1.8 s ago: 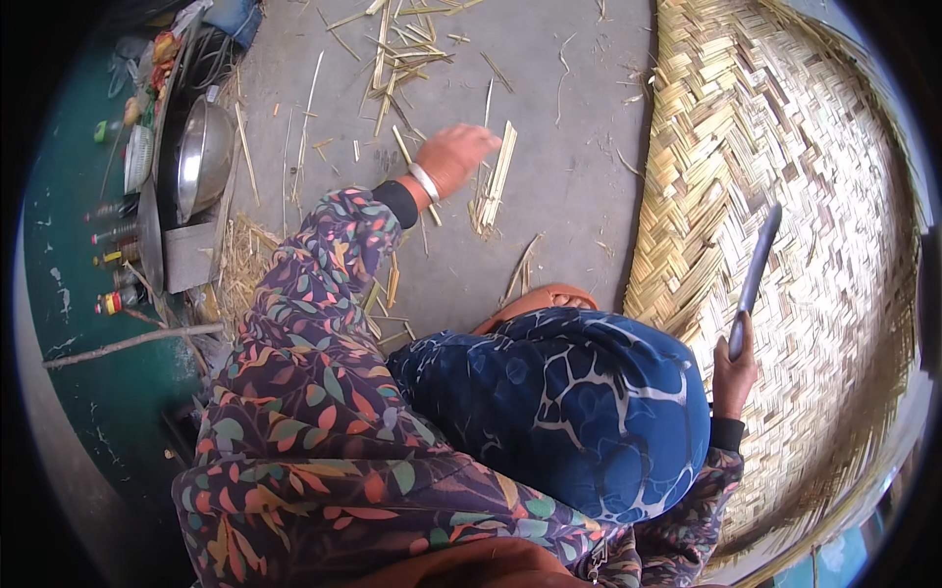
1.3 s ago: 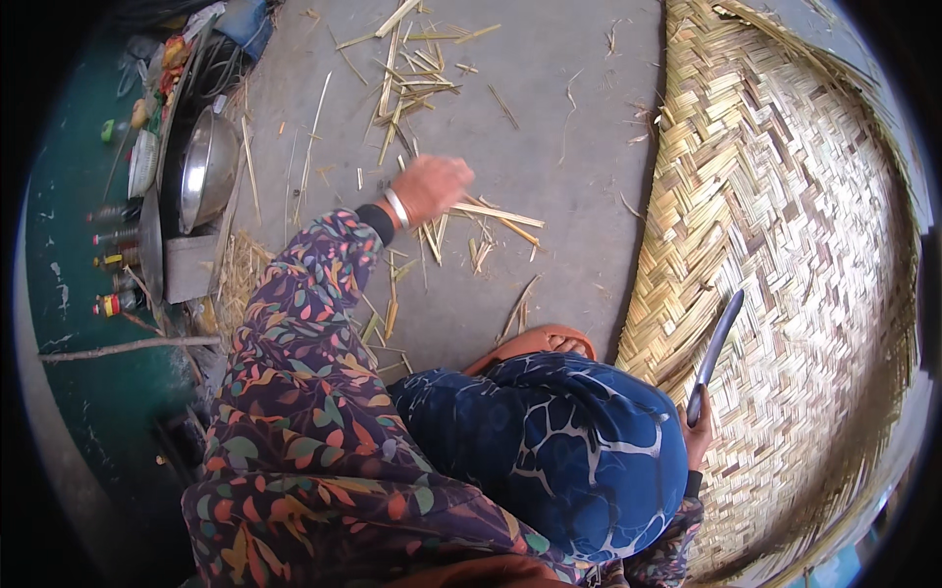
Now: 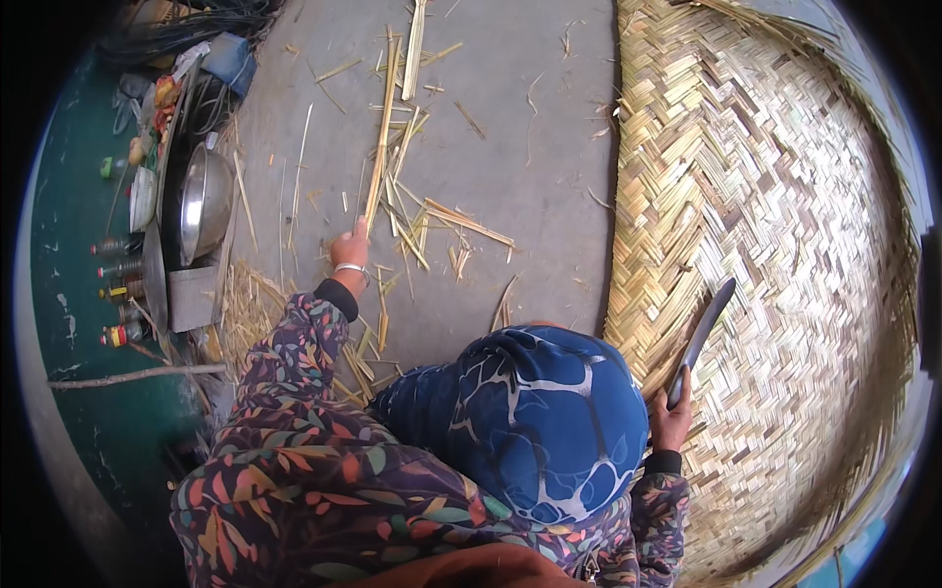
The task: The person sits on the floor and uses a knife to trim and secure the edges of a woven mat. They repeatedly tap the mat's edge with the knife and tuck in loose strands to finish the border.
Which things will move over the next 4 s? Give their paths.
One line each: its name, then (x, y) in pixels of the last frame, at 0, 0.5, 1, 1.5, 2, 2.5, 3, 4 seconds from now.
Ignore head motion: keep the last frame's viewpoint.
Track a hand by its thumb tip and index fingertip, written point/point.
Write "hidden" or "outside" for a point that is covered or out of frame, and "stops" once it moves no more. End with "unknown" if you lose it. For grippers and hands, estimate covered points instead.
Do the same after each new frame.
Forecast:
long dark-bladed knife: (702, 338) (701, 342) (706, 346) (701, 340) (698, 338) (696, 338) (696, 365) (715, 379)
wide flat reed strip: (415, 47) (415, 47) (416, 44) (518, 87) (656, 237) (663, 296) (675, 308) (459, 159)
long narrow reed strip: (383, 132) (396, 169) (396, 169) (396, 169) hidden hidden hidden (403, 169)
left hand: (359, 217)/(368, 241) (378, 174)/(369, 182) (418, 85)/(402, 87) (494, 127)/(503, 128) (613, 270)/(615, 262) (629, 305)/(626, 306) (655, 324)/(652, 318) (399, 197)/(396, 196)
right hand: (663, 395)/(690, 368) (666, 398)/(692, 371) (663, 403)/(692, 376) (660, 398)/(689, 370) (656, 391)/(686, 366) (657, 388)/(684, 364) (662, 391)/(690, 372) (672, 418)/(701, 398)

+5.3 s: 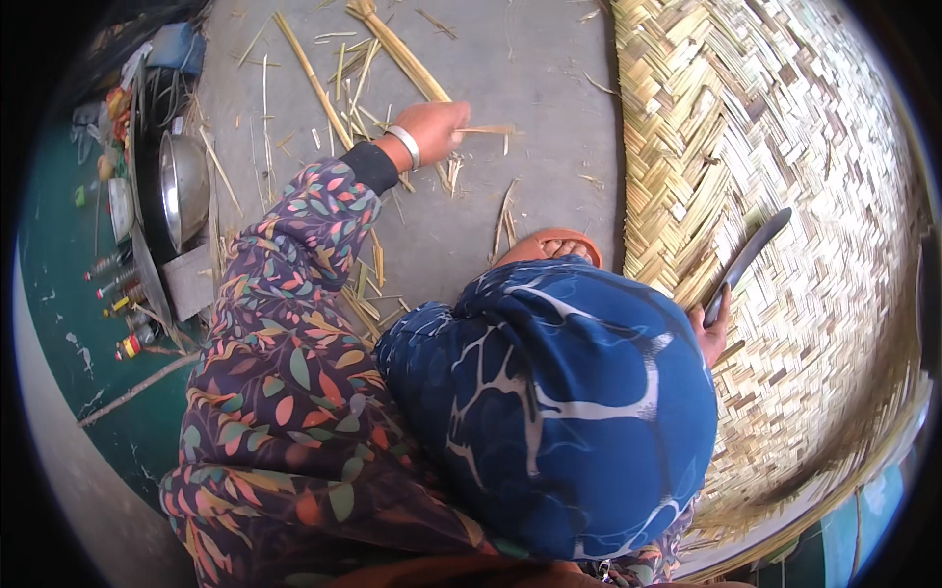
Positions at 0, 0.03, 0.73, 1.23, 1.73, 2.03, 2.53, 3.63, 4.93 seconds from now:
short split reed strip: (478, 131) (484, 119) (760, 333) (754, 340) (760, 343) (775, 355) (772, 362) (783, 361) (755, 330)
left hand: (460, 133)/(461, 123) (465, 133)/(464, 122) (680, 260)/(677, 256) (658, 274)/(655, 274) (668, 265)/(659, 278) (676, 276)/(668, 290) (672, 299)/(666, 299) (680, 271)/(684, 263) (675, 259)/(677, 247)
right hand: (700, 309)/(728, 288) (700, 309)/(728, 288) (710, 256)/(691, 253) (710, 271)/(698, 274) (718, 273)/(704, 271) (723, 274)/(710, 271) (722, 264)/(717, 259) (724, 267)/(726, 262) (714, 234)/(708, 238)

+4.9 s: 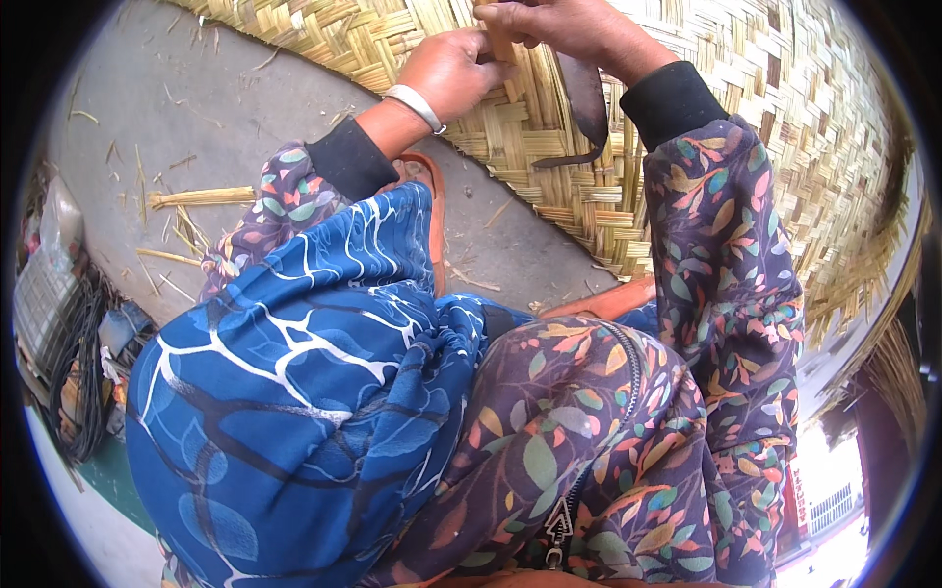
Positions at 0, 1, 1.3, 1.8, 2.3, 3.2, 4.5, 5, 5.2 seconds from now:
long dark-bladed knife: (581, 88) (581, 88) (581, 88) (552, 10) (579, 1) (566, 90) (530, 66) (530, 63) (535, 70)
short split reed strip: (500, 47) (502, 48) (494, 31) (494, 32) (492, 37) (491, 36) (500, 61) (497, 77) (492, 76)
left hand: (512, 71)/(507, 58) (510, 66)/(499, 69) (514, 66)/(500, 72) (492, 16)/outside (498, 18)/(496, 20) (493, 9)/(493, 22) (503, 36)/(496, 51) (511, 50)/(471, 64) (507, 57)/(457, 59)
right hand: (483, 12)/(491, 21) (486, 13)/(492, 21) (492, 21)/(490, 17) (586, 90)/(591, 42) (597, 96)/(604, 40) (625, 192)/(610, 135) (555, 135)/(542, 82) (560, 131)/(538, 81) (579, 155)/(557, 104)

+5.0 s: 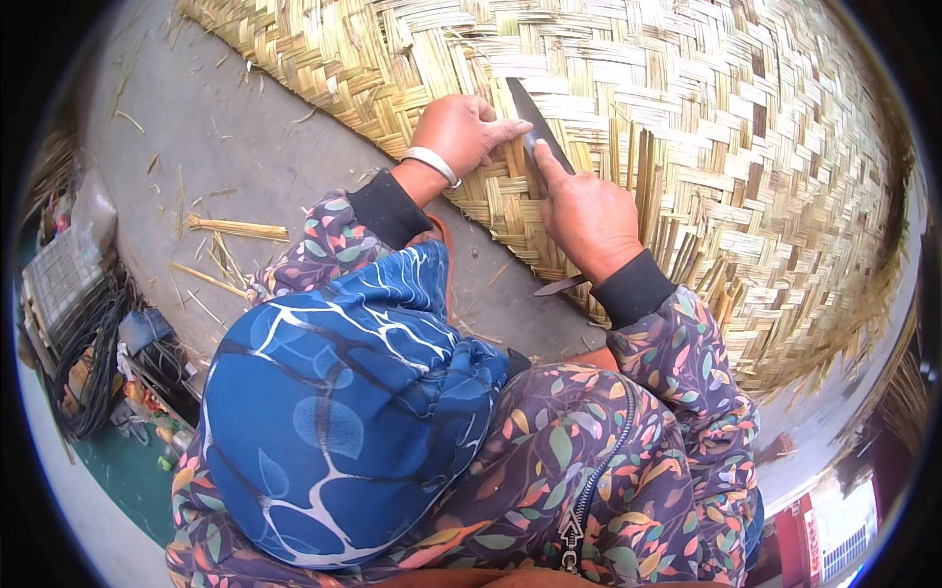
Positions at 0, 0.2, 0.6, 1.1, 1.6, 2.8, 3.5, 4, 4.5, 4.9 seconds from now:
long dark-bladed knife: (540, 135) (543, 141) (634, 112) (490, 92) (559, 55) (773, 332) (749, 348) (758, 336) (787, 396) (814, 453)
left hand: (523, 123)/(490, 134) (521, 129)/(478, 129) (466, 95)/(450, 124) (388, 120)/(397, 149) (522, 76)/(519, 92) (730, 399)/(754, 394) (733, 369)/(761, 354) (734, 360)/(760, 341) (733, 350)/(759, 342) (742, 351)/(766, 342)
right hand: (565, 197)/(547, 151) (581, 218)/(563, 172) (662, 251)/(656, 168) (556, 191)/(537, 130) (594, 172)/(594, 110) (734, 376)/(767, 365) (722, 392)/(758, 372) (725, 383)/(761, 365) (762, 436)/(794, 420) (796, 465)/(818, 457)

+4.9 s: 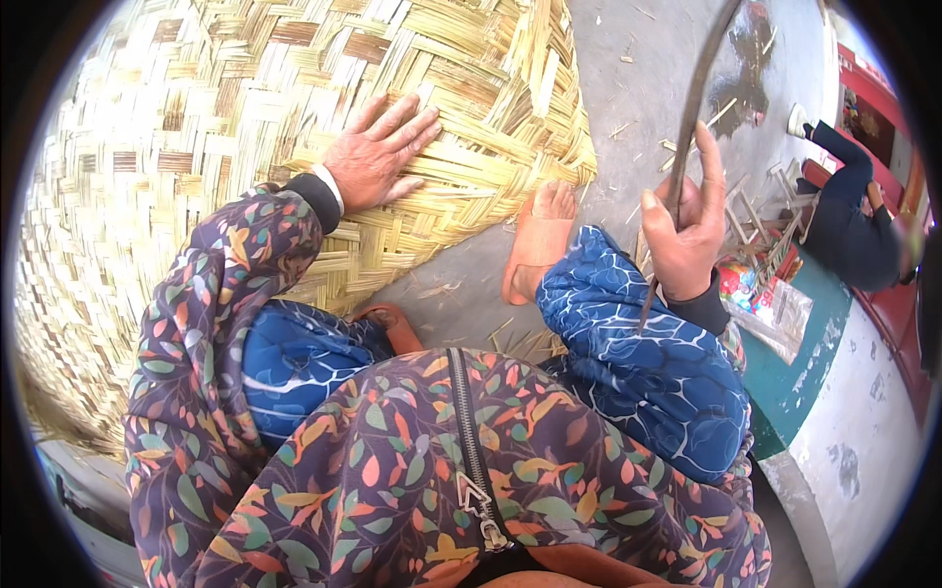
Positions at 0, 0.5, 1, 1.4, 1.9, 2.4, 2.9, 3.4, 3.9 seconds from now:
long dark-bladed knife: (689, 125) (544, 15) (336, 207) (270, 238) (240, 248) (229, 283) (225, 294) (229, 258) (199, 245)
left hand: (421, 179)/(438, 121) (424, 187)/(444, 128) (158, 327)/(152, 326) (185, 254)/(185, 242) (193, 260)/(198, 249) (202, 257)/(208, 257) (156, 275)/(160, 270) (156, 285)/(151, 276) (159, 259)/(158, 257)
right hand: (647, 198)/(697, 133) (570, 138)/(576, 65) (503, 216)/(403, 209) (395, 250)/(321, 233) (348, 261)/(282, 240) (291, 288)/(264, 253) (281, 298)/(265, 265) (301, 194)/(255, 224) (247, 208)/(220, 201)

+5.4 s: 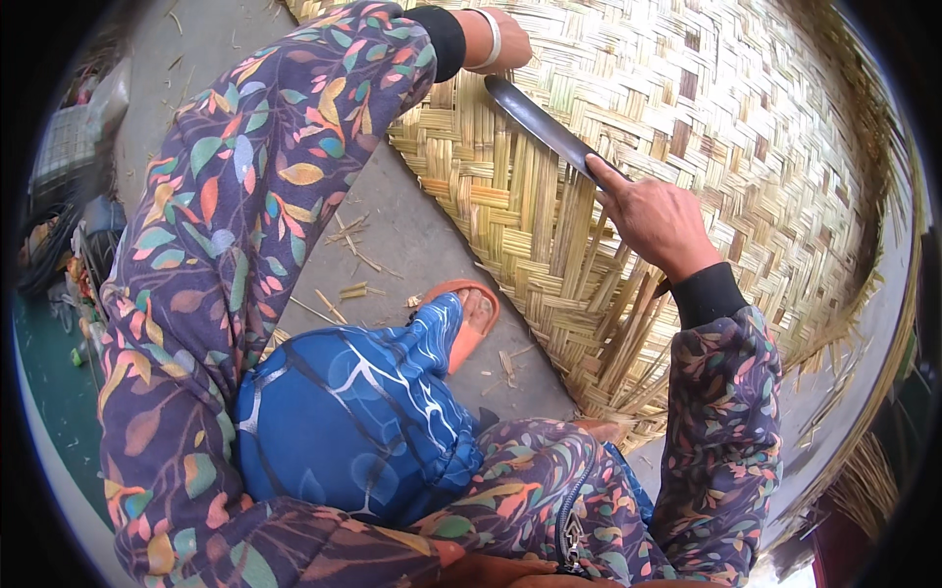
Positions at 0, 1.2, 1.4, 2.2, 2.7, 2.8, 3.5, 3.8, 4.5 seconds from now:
long dark-bladed knife: (548, 132) (487, 143) (515, 167) (534, 190) (554, 186) (551, 186) (547, 165) (545, 162) (550, 190)
left hand: (497, 64)/(493, 60) (527, 109)/(528, 113) (493, 96)/(490, 99) (510, 135)/(497, 144) (531, 123)/(521, 133) (530, 120)/(522, 131) (536, 125)/(521, 136) (533, 135)/(519, 142) (533, 135)/(495, 129)
right hand: (611, 195)/(599, 163) (517, 303)/(501, 237) (523, 287)/(519, 213) (548, 277)/(555, 239) (559, 269)/(567, 224) (552, 268)/(562, 224) (533, 224)/(546, 182) (534, 223)/(546, 180) (559, 271)/(566, 240)

